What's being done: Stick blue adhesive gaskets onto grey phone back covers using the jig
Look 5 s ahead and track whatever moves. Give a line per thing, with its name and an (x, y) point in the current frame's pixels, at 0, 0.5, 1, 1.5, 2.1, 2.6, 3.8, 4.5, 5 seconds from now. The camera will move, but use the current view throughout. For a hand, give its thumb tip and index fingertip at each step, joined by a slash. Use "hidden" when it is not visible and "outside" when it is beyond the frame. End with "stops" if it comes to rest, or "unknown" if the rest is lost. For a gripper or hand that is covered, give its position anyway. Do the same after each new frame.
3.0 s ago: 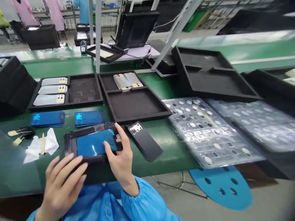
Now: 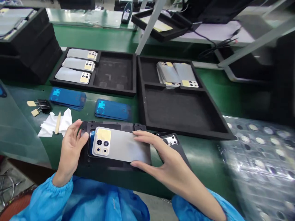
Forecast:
grey phone back cover: (121, 145) (117, 144) (116, 145) (116, 146) (116, 147) (117, 147) (117, 150) (114, 141) (113, 141)
left hand: (88, 132)/(81, 123) (93, 137)/(85, 125) (92, 137)/(81, 123) (91, 138)/(82, 123) (91, 139)/(86, 128) (93, 140)/(89, 128) (94, 145)/(92, 135) (93, 135)/(86, 130) (93, 135)/(82, 134)
right hand: (134, 158)/(133, 142) (130, 154)/(126, 137) (129, 154)/(125, 136) (129, 155)/(126, 136) (128, 155)/(125, 135) (128, 155)/(125, 134) (126, 159)/(124, 146) (124, 151)/(130, 136) (134, 147)/(135, 136)

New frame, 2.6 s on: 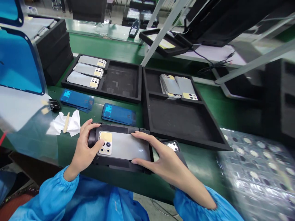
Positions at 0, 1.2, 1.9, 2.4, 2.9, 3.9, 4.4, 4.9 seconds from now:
grey phone back cover: (124, 147) (124, 150) (122, 142) (121, 141) (123, 145) (121, 144) (117, 139) (116, 140)
left hand: (102, 139)/(99, 127) (102, 144)/(102, 134) (103, 134)/(95, 129) (103, 134)/(92, 133) (102, 136)/(91, 138) (100, 137)/(93, 140) (100, 133)/(92, 131) (114, 199)/(122, 210)
right hand: (134, 156)/(132, 136) (133, 159)/(131, 147) (131, 152)/(137, 138) (142, 148)/(142, 139) (137, 156)/(140, 143) (107, 165)/(112, 148) (129, 140)/(128, 129) (132, 131)/(128, 131)

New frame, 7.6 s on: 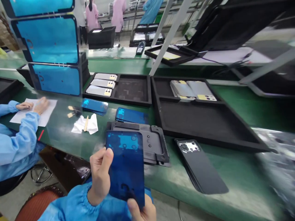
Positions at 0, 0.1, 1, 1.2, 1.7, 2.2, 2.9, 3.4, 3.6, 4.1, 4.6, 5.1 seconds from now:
blue adhesive gasket: (125, 166) (128, 167) (100, 147) (103, 150) (102, 149) (102, 146) (124, 172) (151, 109) (136, 113) (133, 117) (131, 116) (131, 116)
grey phone back cover: (125, 166) (128, 167) (100, 147) (103, 150) (102, 149) (102, 146) (124, 172) (151, 109) (136, 113) (133, 117) (131, 116) (131, 116)
clear strip of blue gaskets: (50, 58) (50, 58) (50, 58) (50, 58) (50, 58) (50, 58) (50, 58) (50, 58) (50, 58) (49, 49) (38, 74) (46, 77)
left hand: (110, 148)/(105, 169) (113, 148)/(117, 161) (93, 124)/(121, 128) (99, 124)/(127, 134) (99, 124)/(125, 133) (100, 123)/(126, 128) (118, 159)/(126, 140) unknown

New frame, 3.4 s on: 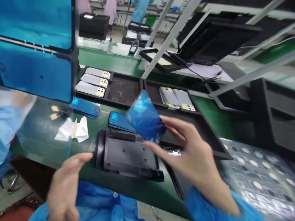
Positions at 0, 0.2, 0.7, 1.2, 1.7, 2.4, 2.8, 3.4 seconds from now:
blue adhesive gasket: (145, 117) (126, 117) (122, 121) stops
grey phone back cover: (145, 117) (126, 117) (122, 121) stops
blue adhesive gasket: hidden hidden hidden hidden (44, 181) outside (148, 195) (155, 152)
clear strip of blue gaskets: (37, 64) (37, 64) (18, 21) (6, 60) (14, 64) (27, 79) (84, 138) (84, 138)
right hand: (144, 144)/(155, 122) (133, 125)/(134, 111) (129, 126)/(128, 120) (124, 148)/(119, 140) outside/(28, 218) (57, 220)/outside (140, 174)/(151, 172) (160, 162)/(192, 152)

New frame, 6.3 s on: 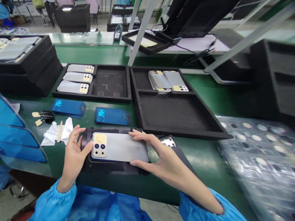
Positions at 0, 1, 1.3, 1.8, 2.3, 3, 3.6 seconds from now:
left hand: (93, 140)/(84, 130) (92, 142)/(84, 133) (94, 143)/(88, 134) (95, 143)/(88, 138) (95, 142)/(87, 139) (95, 143)/(88, 142) (94, 143)/(86, 142)
right hand: (133, 158)/(131, 141) (131, 159)/(128, 143) (130, 159)/(128, 145) (124, 164)/(116, 141) (131, 150)/(133, 139) (94, 174)/(103, 153) (133, 148)/(129, 138)

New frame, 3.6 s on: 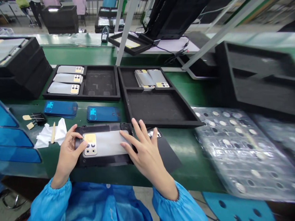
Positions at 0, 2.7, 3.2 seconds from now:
grey phone back cover: (106, 144) (90, 184) hidden
left hand: (88, 141)/(80, 141) (70, 184)/(75, 201) unknown
right hand: (123, 142)/(120, 134) (109, 199)/(115, 214) outside/(90, 212)

